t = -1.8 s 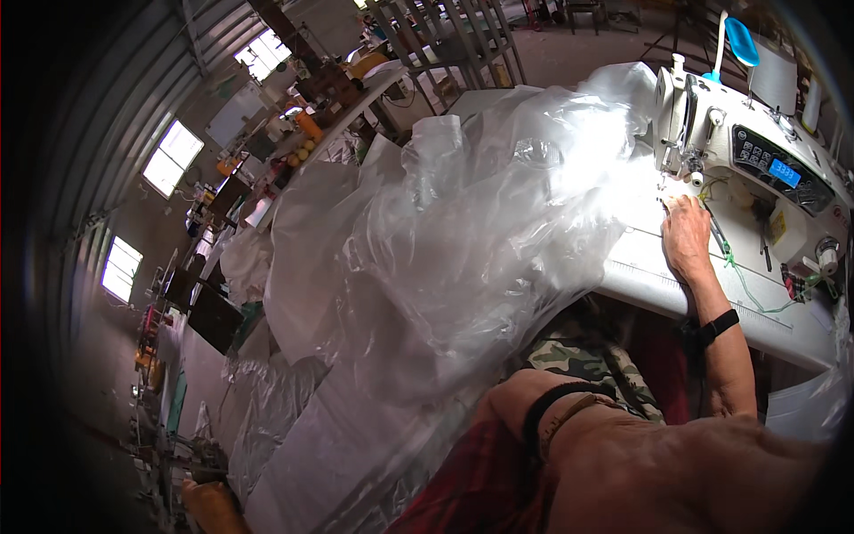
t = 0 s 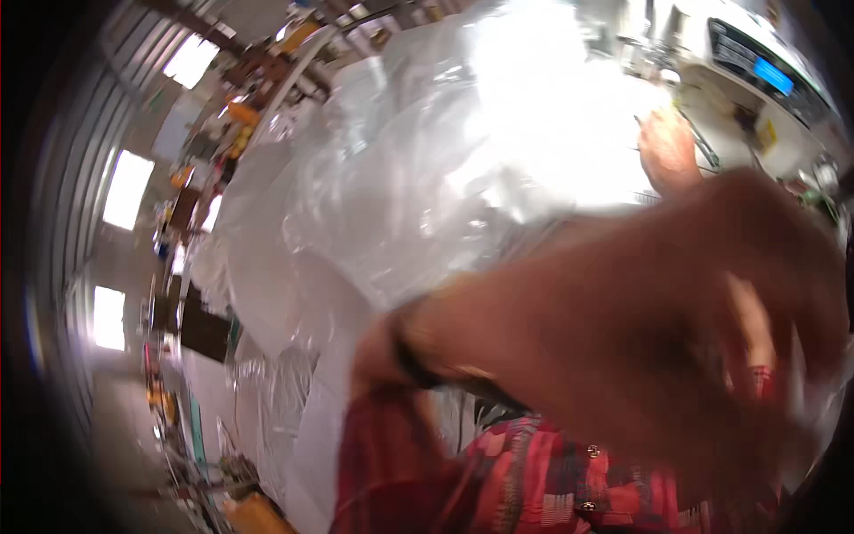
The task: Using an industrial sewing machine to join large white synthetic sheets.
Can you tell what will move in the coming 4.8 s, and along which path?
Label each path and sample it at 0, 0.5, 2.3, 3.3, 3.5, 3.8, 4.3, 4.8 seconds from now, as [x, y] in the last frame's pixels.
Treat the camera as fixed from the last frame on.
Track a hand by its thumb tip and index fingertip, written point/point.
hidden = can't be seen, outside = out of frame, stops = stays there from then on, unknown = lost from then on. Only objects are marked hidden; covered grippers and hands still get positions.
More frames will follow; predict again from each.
large translucent white plastic sheet: [447, 167] [472, 136] [453, 172] [440, 185] [443, 184] [453, 199] [459, 199] [462, 199]
left hand: [745, 297]/[765, 276] [373, 109]/[388, 107] [326, 298]/[323, 277] [498, 186]/[501, 163] [466, 193]/[453, 162] [458, 213]/[453, 172] [576, 271]/[581, 251] [597, 271]/[594, 271]
right hand: [651, 130]/[647, 115] [621, 138]/[619, 126] [611, 255]/[606, 266] [545, 260]/[533, 254] [561, 286]/[552, 286] [587, 309]/[572, 321] [576, 317]/[571, 326] [578, 318]/[577, 314]

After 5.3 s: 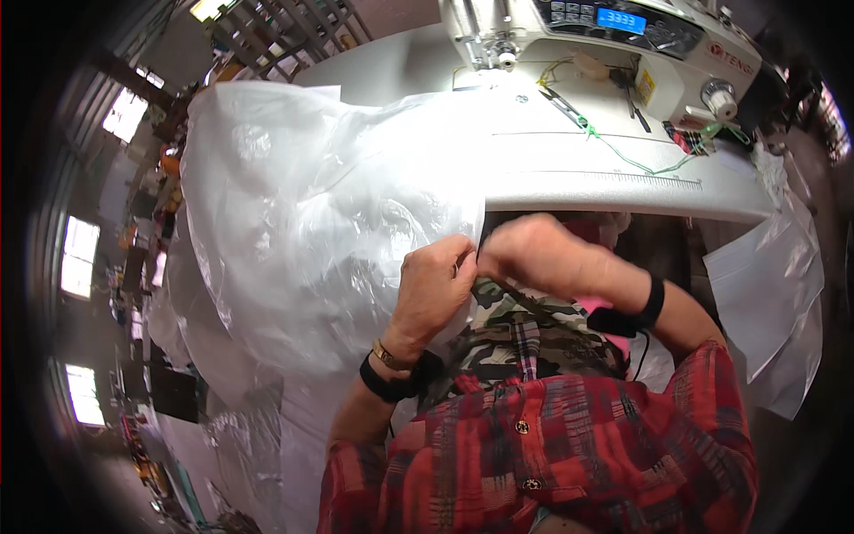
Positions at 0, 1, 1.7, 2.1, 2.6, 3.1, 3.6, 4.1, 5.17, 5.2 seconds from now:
large translucent white plastic sheet: [340, 220] [337, 227] [342, 215] [337, 206] [340, 159] [327, 142] [336, 166] [338, 154] [349, 177] [351, 176]
left hand: [473, 254]/[467, 253] [476, 288]/[481, 243] [494, 276]/[509, 254] [498, 275]/[505, 257] [494, 222]/[498, 210] [486, 131]/[484, 130] [377, 172]/[367, 158] [377, 171]/[365, 152] [376, 176]/[367, 155] [374, 179]/[366, 157]
right hand: [493, 273]/[500, 267] [497, 134]/[497, 130] [497, 127]/[499, 114] [491, 135]/[501, 126] [489, 136]/[499, 125] [500, 130]/[495, 127] [505, 120]/[501, 113] [457, 232]/[452, 237] [471, 322]/[457, 317] [472, 322]/[457, 315]

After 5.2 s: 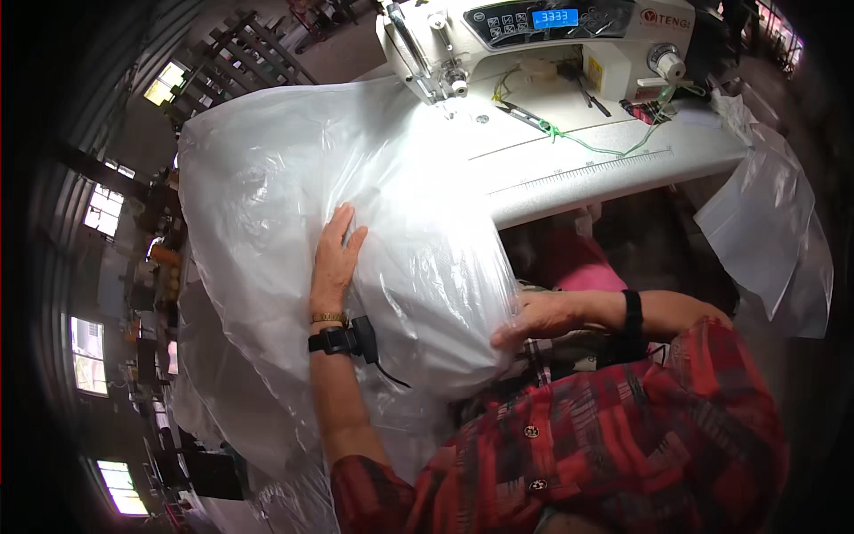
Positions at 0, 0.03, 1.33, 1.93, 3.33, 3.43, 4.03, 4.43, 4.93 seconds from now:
large translucent white plastic sheet: [340, 234] [341, 232] [352, 240] [353, 242] [347, 270] [344, 263] [336, 228] [314, 203] [303, 201]
left hand: [365, 227]/[351, 208] [364, 230]/[351, 210] [501, 305]/[481, 289] [499, 296]/[499, 286] [496, 310]/[495, 286] [498, 311]/[500, 286] [495, 301]/[503, 282] [477, 232]/[483, 226] [449, 155]/[450, 150]
right hand: [490, 345]/[475, 343] [491, 344]/[475, 341] [509, 321]/[502, 317] [506, 326]/[506, 314] [482, 245]/[486, 260] [488, 234]/[510, 238] [468, 158]/[474, 149] [468, 161]/[473, 151] [467, 151]/[466, 149]

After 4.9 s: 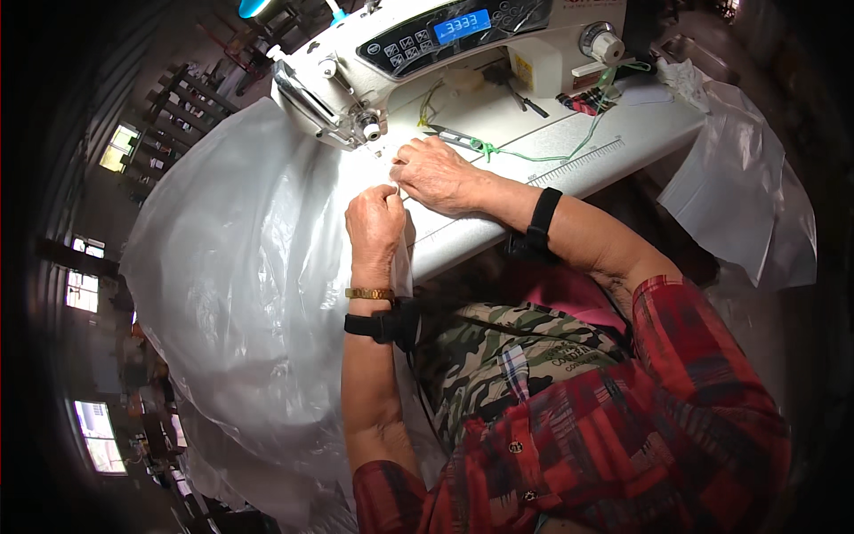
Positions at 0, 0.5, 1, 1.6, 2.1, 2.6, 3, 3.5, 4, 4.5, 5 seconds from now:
large translucent white plastic sheet: [254, 274] [277, 304] [286, 295] [288, 289] [306, 298] [300, 292] [299, 297] [303, 308] [302, 322] [304, 318] [310, 315]
left hand: [385, 195]/[387, 187] [320, 278]/[309, 263] [324, 269]/[311, 252] [325, 268]/[314, 250] [323, 270]/[311, 252] [325, 268]/[313, 250] [323, 270]/[310, 251] [389, 310]/[377, 311] [405, 349]/[405, 356] [420, 354]/[415, 359] [438, 351]/[435, 343]
right hand: [403, 186]/[403, 182] [408, 209]/[405, 201] [370, 367]/[378, 362] [390, 347]/[386, 339] [474, 404]/[455, 401] [453, 289]/[441, 306] [466, 378]/[472, 385] [452, 337]/[447, 340] [453, 311]/[455, 301] [435, 389]/[450, 397] [454, 366]/[464, 360]

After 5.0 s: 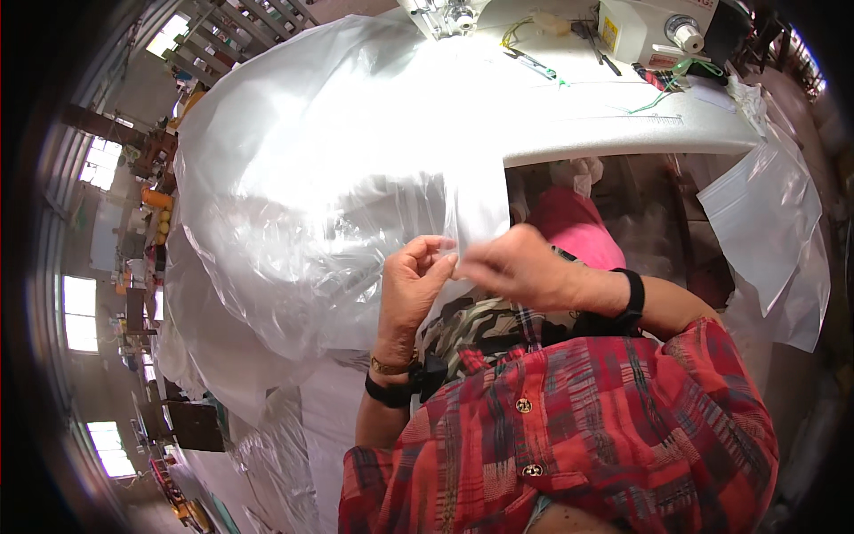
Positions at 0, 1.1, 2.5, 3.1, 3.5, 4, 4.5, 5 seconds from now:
large translucent white plastic sheet: [334, 180] [335, 190] [321, 198] [315, 217] [327, 182] [323, 160] [303, 160] [310, 152]
left hand: [453, 254]/[451, 247] [465, 273]/[464, 271] [474, 284]/[469, 289] [469, 289]/[467, 265] [467, 281]/[474, 257] [474, 218]/[481, 216] [463, 123]/[467, 130] [467, 131]/[454, 95]
right hand: [466, 271]/[477, 270] [473, 285]/[484, 286] [494, 214]/[486, 205] [462, 112]/[459, 107] [458, 109]/[457, 98] [458, 104]/[471, 96] [463, 98]/[472, 94] [471, 93]/[473, 91]

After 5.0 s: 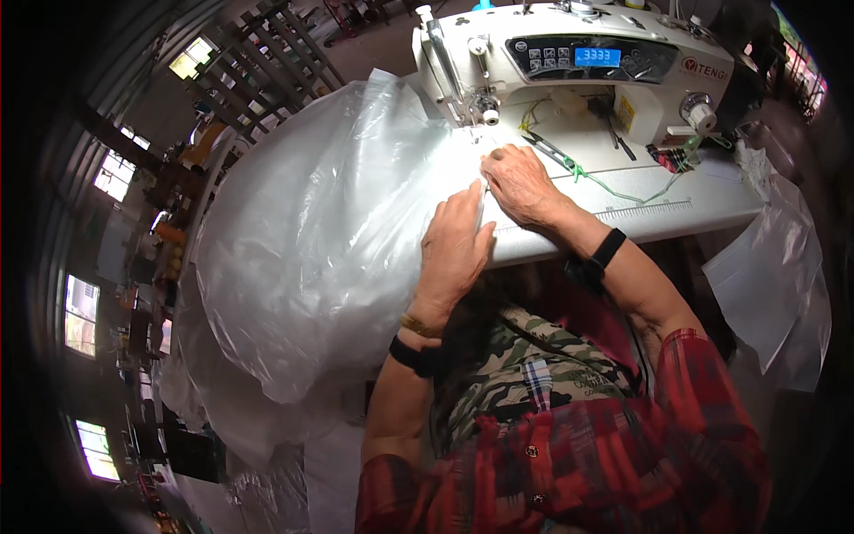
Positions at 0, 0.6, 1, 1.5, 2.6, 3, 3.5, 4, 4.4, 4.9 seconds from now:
large translucent white plastic sheet: [334, 234] [324, 253] [327, 231] [335, 223] [348, 251] [339, 259] [345, 254] [347, 259] [347, 277] [349, 256]
left hand: [487, 224]/[476, 186] [391, 306]/[365, 289] [328, 261]/[312, 248] [339, 250]/[326, 239] [334, 249]/[325, 240] [453, 294]/[443, 288] [471, 298]/[468, 298] [483, 302]/[481, 294] [489, 307]/[490, 283] [517, 296]/[516, 278]
right hand: [491, 179]/[491, 175] [479, 266]/[475, 265] [408, 332]/[387, 323] [452, 238]/[457, 224] [505, 403]/[511, 396] [491, 410]/[496, 398] [490, 410]/[493, 399] [488, 416]/[494, 406] [500, 258]/[501, 262] [482, 180]/[483, 170]

